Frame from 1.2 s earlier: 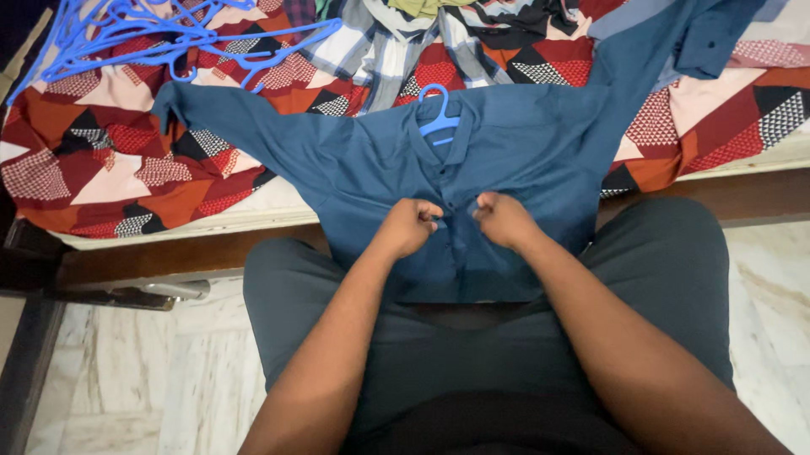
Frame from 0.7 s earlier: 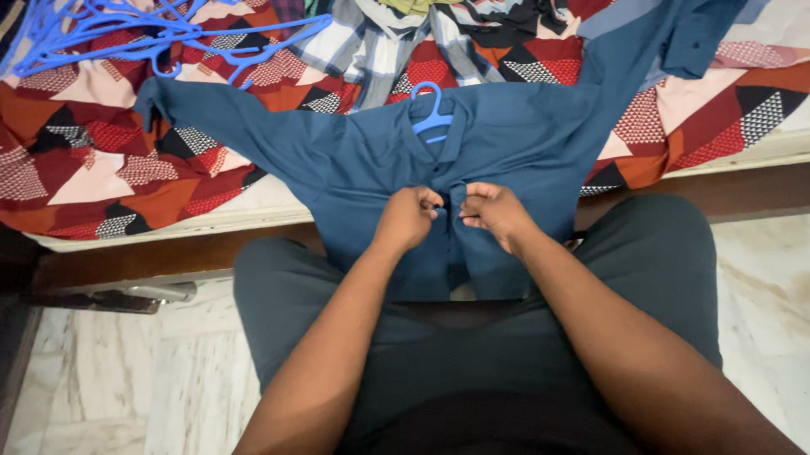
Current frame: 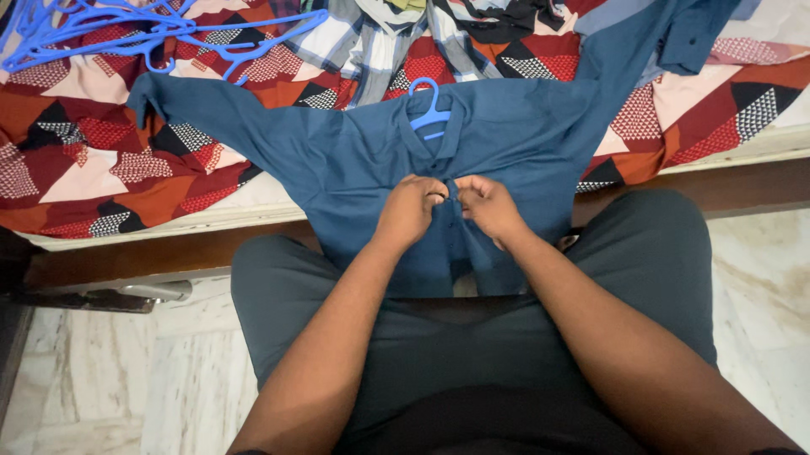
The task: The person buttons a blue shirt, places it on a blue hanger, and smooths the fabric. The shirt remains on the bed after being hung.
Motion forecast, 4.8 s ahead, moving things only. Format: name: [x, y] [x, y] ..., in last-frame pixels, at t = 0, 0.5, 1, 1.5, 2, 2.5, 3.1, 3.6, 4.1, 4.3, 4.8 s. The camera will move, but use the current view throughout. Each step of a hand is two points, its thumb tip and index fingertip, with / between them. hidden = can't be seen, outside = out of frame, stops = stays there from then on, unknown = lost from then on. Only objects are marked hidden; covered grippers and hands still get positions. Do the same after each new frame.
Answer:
right hand: [460, 194]/[451, 191] [461, 192]/[453, 188] [458, 191]/[449, 191] [444, 208]/[455, 186] [464, 196]/[461, 191] [444, 206]/[454, 196] [464, 195]/[460, 198] [446, 208]/[455, 197] [456, 202]/[452, 203] [454, 201]/[454, 200] [453, 189]/[452, 193]

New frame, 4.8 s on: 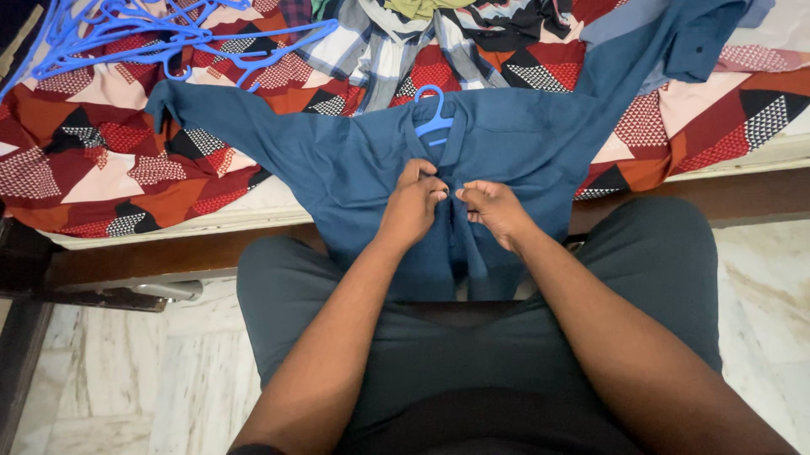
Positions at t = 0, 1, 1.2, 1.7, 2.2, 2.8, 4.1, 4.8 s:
left hand: [441, 194]/[443, 190] [450, 203]/[441, 201] [446, 201]/[443, 198] [444, 198]/[439, 179] [443, 199]/[447, 186] [446, 200]/[445, 193] [428, 179]/[427, 169] [412, 173]/[401, 151]
right hand: [458, 191]/[458, 195] [459, 195]/[452, 196] [459, 195]/[452, 197] [458, 195]/[451, 194] [451, 203]/[450, 199] [455, 204]/[454, 195] [471, 212]/[461, 195] [466, 205]/[460, 204]

